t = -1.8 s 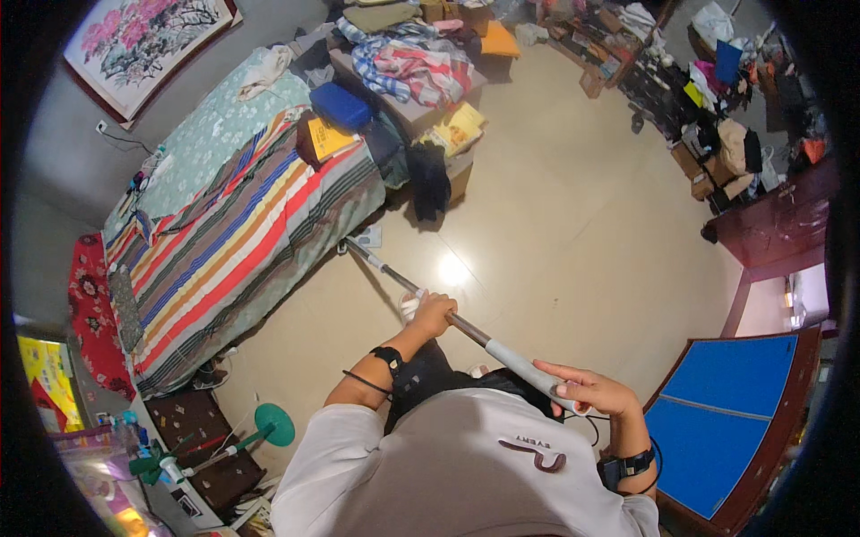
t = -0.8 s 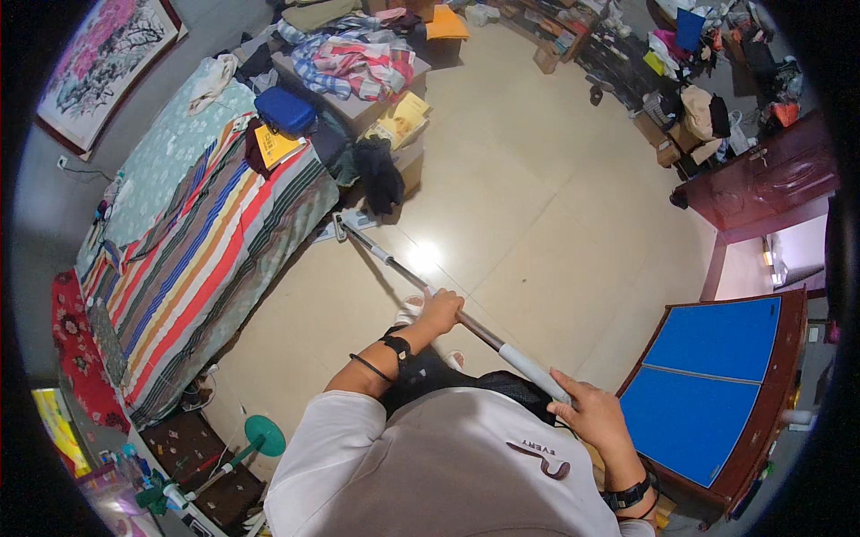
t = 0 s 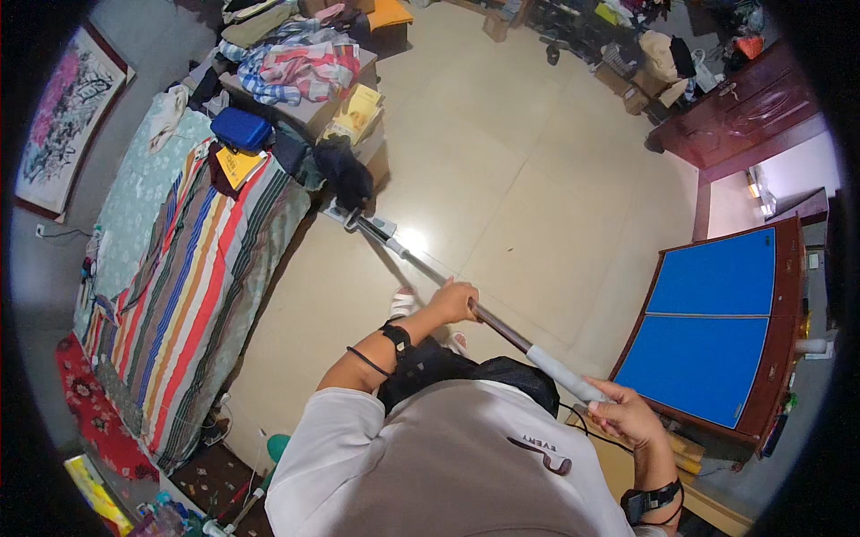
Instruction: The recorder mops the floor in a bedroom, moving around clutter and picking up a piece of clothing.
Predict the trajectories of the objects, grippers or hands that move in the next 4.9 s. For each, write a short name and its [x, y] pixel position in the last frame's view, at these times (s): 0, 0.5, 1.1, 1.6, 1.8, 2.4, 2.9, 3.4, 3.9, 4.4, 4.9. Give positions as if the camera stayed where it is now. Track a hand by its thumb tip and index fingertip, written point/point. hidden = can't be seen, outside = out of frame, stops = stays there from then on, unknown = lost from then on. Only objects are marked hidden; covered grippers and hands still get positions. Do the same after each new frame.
flat mop with long metal handle: [473, 307] [481, 338] [473, 316] [509, 305] [496, 279] [492, 299] [458, 311] [433, 347] [347, 349] [401, 408] [357, 422]
left hand: [478, 324]/[472, 307] [478, 341]/[472, 323] [469, 314]/[466, 299] [504, 304]/[502, 299] [495, 273]/[491, 273] [490, 296]/[484, 291] [460, 304]/[452, 299] [447, 345]/[440, 334] [366, 340]/[358, 329] [422, 386]/[409, 375] [419, 400]/[404, 389]
right hand: [590, 408]/[585, 384] [598, 442]/[596, 415] [587, 423]/[585, 391] [633, 415]/[628, 387] [627, 381]/[616, 357] [633, 383]/[632, 351] [607, 385]/[602, 353] [577, 425]/[572, 394] [455, 440]/[438, 415] [538, 475]/[517, 457] [490, 458]/[465, 449]

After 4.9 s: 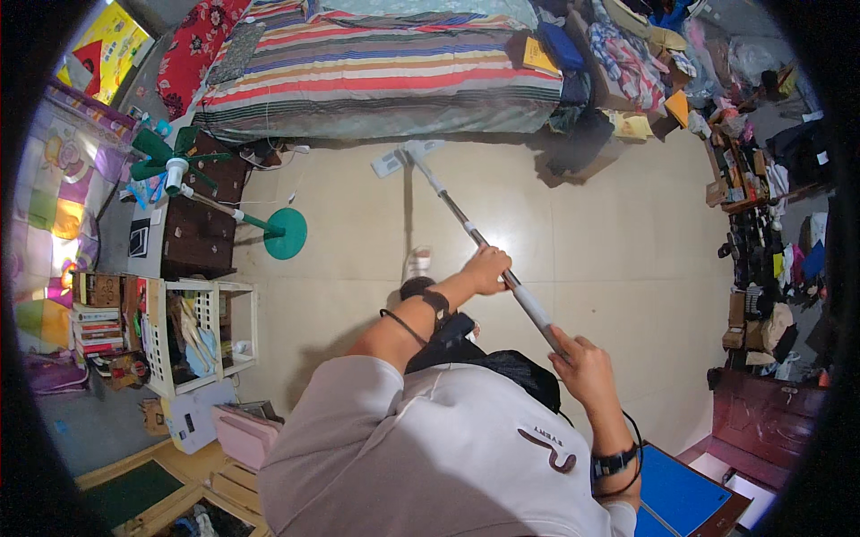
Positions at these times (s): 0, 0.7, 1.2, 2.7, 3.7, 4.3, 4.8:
flat mop with long metal handle: [476, 236] [409, 212] [377, 210] [393, 189] [415, 180] [402, 203] [386, 224]
green pedestal fan: [222, 208] [222, 208] [222, 208] [222, 208] [207, 211] [217, 198] [241, 150]
left hand: [507, 288]/[508, 269] [452, 259]/[450, 247] [430, 249]/[428, 235] [260, 218]/[262, 213] [201, 214]/[188, 222] [210, 182]/[210, 190] [236, 128]/[233, 134]
right hand: [559, 358]/[560, 327] [507, 316]/[498, 285] [489, 286]/[471, 250] [662, 140]/[644, 158] [680, 103]/[678, 105] [709, 168]/[722, 133] [685, 313]/[715, 273]

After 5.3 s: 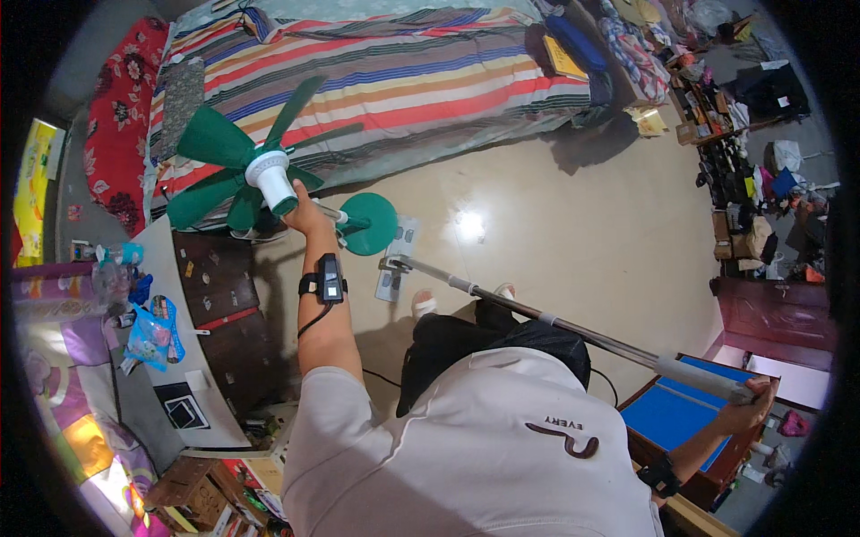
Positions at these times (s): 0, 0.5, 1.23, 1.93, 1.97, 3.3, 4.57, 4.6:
flat mop with long metal handle: [548, 318] [548, 324] [550, 302] [572, 315] [564, 317] [438, 363] [544, 379] [552, 381]
left hand: [295, 181]/[293, 187] [308, 172]/[303, 181] [398, 208]/[375, 188] [560, 306]/[552, 304] [553, 307]/[545, 304] [441, 351]/[419, 339] [528, 372]/[515, 358] [537, 373]/[524, 360]
right hand: [770, 392]/[761, 383] [769, 399]/[756, 391] [784, 340]/[770, 340] [755, 280]/[741, 284] [741, 279]/[729, 283] [565, 374]/[549, 357] [648, 356]/[633, 345] [657, 353]/[641, 342]

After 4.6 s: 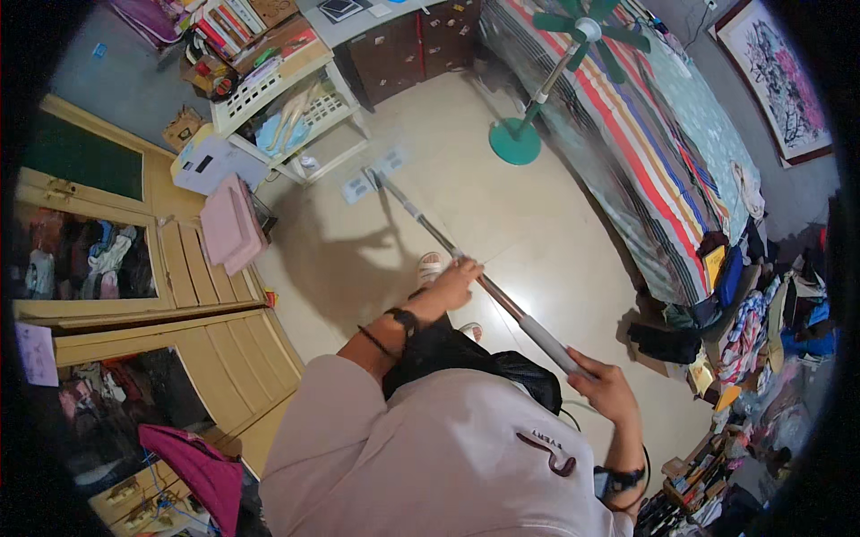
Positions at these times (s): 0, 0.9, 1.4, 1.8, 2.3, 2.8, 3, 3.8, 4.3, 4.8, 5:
flat mop with long metal handle: [481, 279] [415, 260] [382, 293] [341, 285] [359, 320] [383, 379] [359, 368] [362, 319] [277, 267] [282, 304] [266, 298]
left hand: [466, 288]/[481, 264] [446, 291]/[449, 270] [427, 322]/[428, 311] [381, 306]/[383, 296] [406, 333]/[404, 325] [421, 346]/[402, 348] [400, 325]/[380, 330] [387, 298]/[380, 295] [284, 301]/[291, 288] [185, 517]/[180, 522] [191, 526]/[194, 536]
right hand: [571, 379]/[573, 353] [505, 366]/[504, 337] [479, 417]/[482, 386] [403, 407]/[412, 375] [468, 458]/[454, 428] [502, 509]/[465, 487] [486, 509]/[444, 488] [418, 432]/[426, 390] [345, 325]/[354, 294] [356, 385]/[368, 345] [328, 363]/[339, 327]

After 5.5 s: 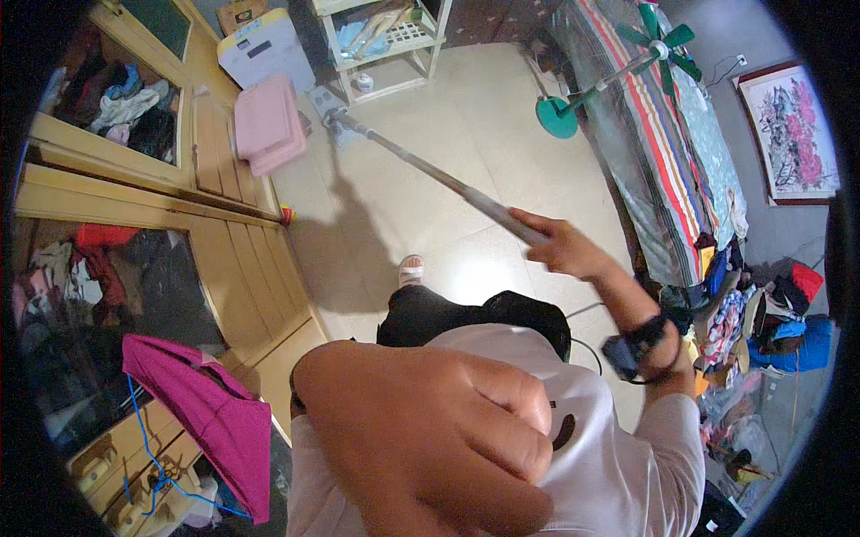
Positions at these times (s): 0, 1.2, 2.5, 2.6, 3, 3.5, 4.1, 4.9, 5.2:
flat mop with long metal handle: [433, 172] [493, 216] [438, 202] [441, 209] [454, 237] [450, 248] [424, 235] [505, 335] [506, 340]
left hand: [476, 536]/[518, 516] [504, 239]/[519, 211] [428, 210]/[422, 196] [437, 218]/[429, 204] [449, 243]/[443, 231] [443, 253]/[437, 236] [412, 242]/[414, 224] [492, 327]/[488, 311] [491, 330]/[489, 314]
right hand: [532, 254]/[514, 210] [629, 317]/[604, 278] [560, 265]/[534, 242] [572, 277]/[544, 253] [588, 316]/[558, 290] [579, 328]/[554, 303] [531, 321]/[524, 286] [606, 410]/[598, 386] [607, 418]/[594, 391]

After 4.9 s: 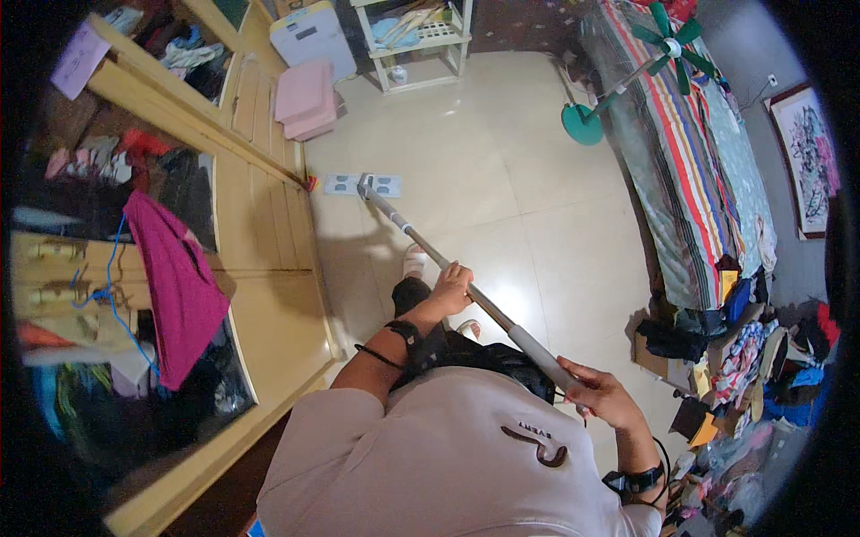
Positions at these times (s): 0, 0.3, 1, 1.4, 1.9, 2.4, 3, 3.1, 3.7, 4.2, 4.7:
flat mop with long metal handle: [472, 291] [472, 297] [398, 241] [429, 285] [436, 301] [440, 320] [458, 333] [455, 326] [410, 306] [457, 353] [509, 383]
left hand: [471, 296]/[470, 278] [470, 299]/[469, 281] [429, 270]/[431, 255] [471, 322]/[475, 306] [446, 303]/[449, 290] [447, 319]/[450, 308] [467, 341]/[466, 323] [462, 333]/[462, 317] [420, 313]/[419, 300] [487, 369]/[481, 353] [537, 384]/[528, 370]
right hand: [568, 392]/[562, 362] [566, 402]/[559, 369] [477, 354]/[479, 315] [554, 429]/[550, 384] [507, 415]/[509, 376] [517, 432]/[519, 393] [549, 449]/[553, 410] [546, 444]/[549, 405] [477, 423]/[482, 383] [577, 460]/[575, 425] [635, 462]/[632, 437]

